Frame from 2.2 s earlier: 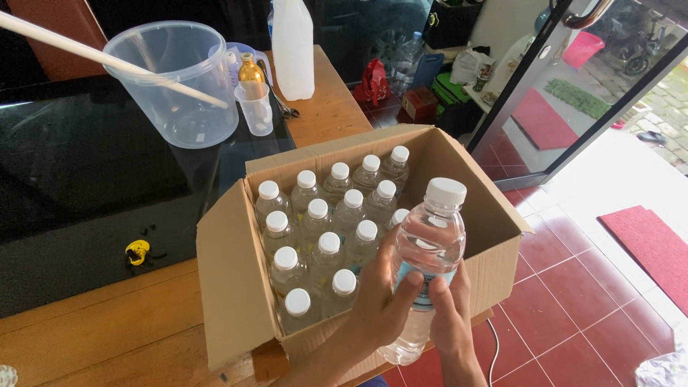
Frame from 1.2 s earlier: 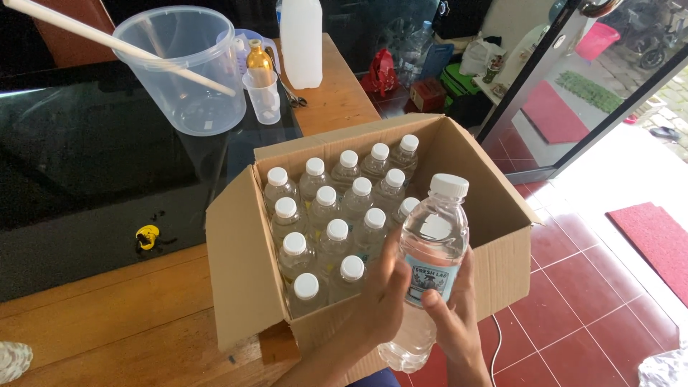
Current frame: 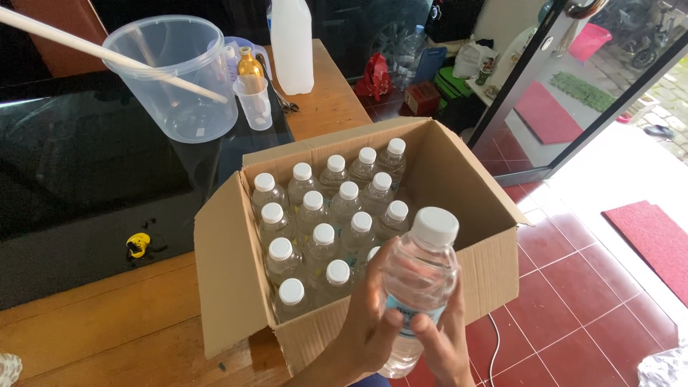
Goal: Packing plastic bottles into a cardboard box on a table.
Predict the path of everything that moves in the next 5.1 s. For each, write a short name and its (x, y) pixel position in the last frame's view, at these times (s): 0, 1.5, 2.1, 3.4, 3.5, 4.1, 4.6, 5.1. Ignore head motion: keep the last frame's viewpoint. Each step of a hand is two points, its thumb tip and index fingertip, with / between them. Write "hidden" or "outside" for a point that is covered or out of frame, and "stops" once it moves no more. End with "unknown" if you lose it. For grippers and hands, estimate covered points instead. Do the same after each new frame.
clear bottle with blue label: (415, 292) (422, 171) (409, 188) hidden hidden hidden hidden (412, 186)
left hand: (393, 313)/(399, 237) (412, 159)/(430, 120) (402, 159)/(413, 165) outside outside outside outside outside
right hand: (426, 315)/(431, 250) (423, 147)/(435, 136) (406, 185)/(417, 170) (109, 375)/(92, 349) outside outside outside outside

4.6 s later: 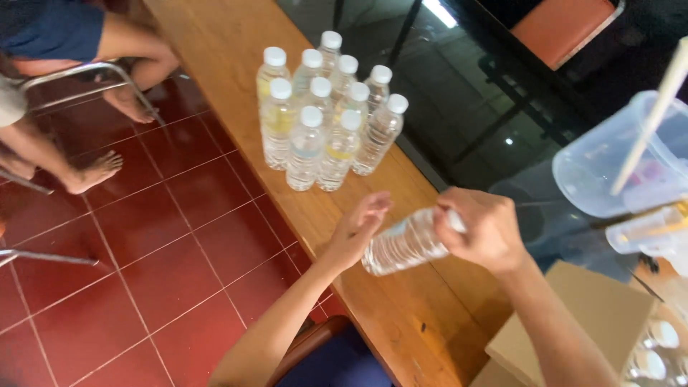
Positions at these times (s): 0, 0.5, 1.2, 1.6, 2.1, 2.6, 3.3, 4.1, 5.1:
clear bottle with blue label: (411, 241) outside outside outside outside outside outside outside outside
left hand: (386, 221)/(394, 199) outside outside outside outside outside outside outside outside
right hand: (432, 210)/(437, 211) outside outside outside outside outside outside outside outside

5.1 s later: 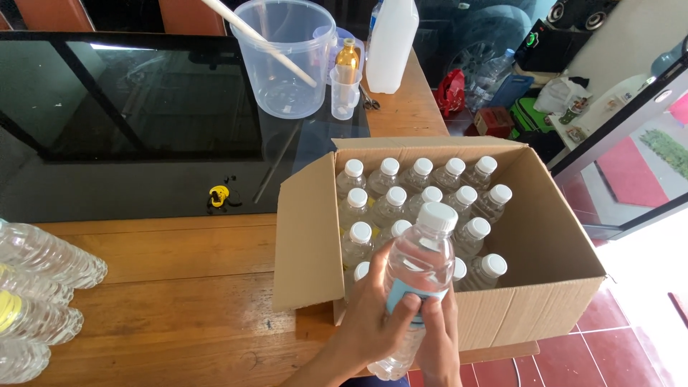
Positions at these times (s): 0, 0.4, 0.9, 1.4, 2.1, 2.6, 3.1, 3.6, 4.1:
clear bottle with blue label: (414, 290) (415, 287) (452, 270) (427, 245) (426, 242) (432, 250) (438, 263) (569, 233) (649, 187)
left hand: (415, 295)/(402, 239) (387, 271)/(399, 238) (430, 295)/(426, 222) (388, 239)/(405, 194) (392, 245)/(397, 193) (398, 261)/(401, 204) (423, 283)/(419, 220) (564, 266)/(544, 189) (655, 218)/(648, 154)
right hand: (433, 297)/(425, 256) (461, 290)/(420, 264) (455, 306)/(456, 245) (481, 269)/(436, 209) (473, 263)/(442, 207) (480, 268)/(451, 209) (456, 279)/(444, 235) (611, 288)/(548, 212) (664, 224)/outside

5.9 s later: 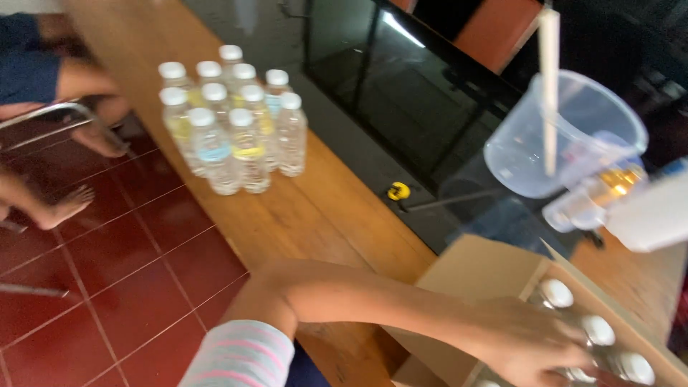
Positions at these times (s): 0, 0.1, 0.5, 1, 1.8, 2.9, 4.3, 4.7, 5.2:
clear bottle with yellow label: (249, 153) (249, 153) (249, 153) (270, 137) (329, 244) outside outside outside outside
left hand: (566, 384)/(589, 378) (484, 330)/(512, 320) (267, 200)/(273, 175) (233, 167)/(221, 140) (264, 198)/(306, 191) outside outside outside outside

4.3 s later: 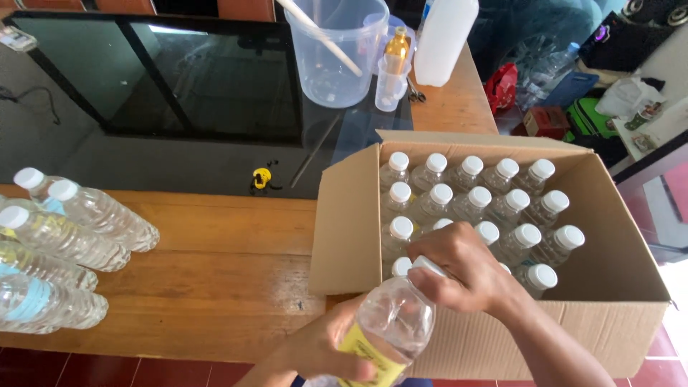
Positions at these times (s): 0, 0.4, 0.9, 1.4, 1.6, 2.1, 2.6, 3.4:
clear bottle with yellow label: (382, 335) (433, 279) (514, 235) (500, 231) (501, 231) (506, 232) (503, 239) (504, 233)
left hand: (373, 369)/(407, 313) (444, 315)/(445, 233) (526, 280)/(498, 187) (508, 262)/(474, 182) (483, 248)/(471, 185) (471, 237)/(479, 184) (458, 232)/(481, 190) (465, 237)/(467, 186)
right hand: (413, 271)/(432, 275) (535, 254)/(471, 214) (568, 269)/(523, 201) (528, 268)/(521, 208) (539, 264)/(518, 207) (527, 251)/(500, 210) (554, 261)/(492, 210) (554, 254)/(495, 210)

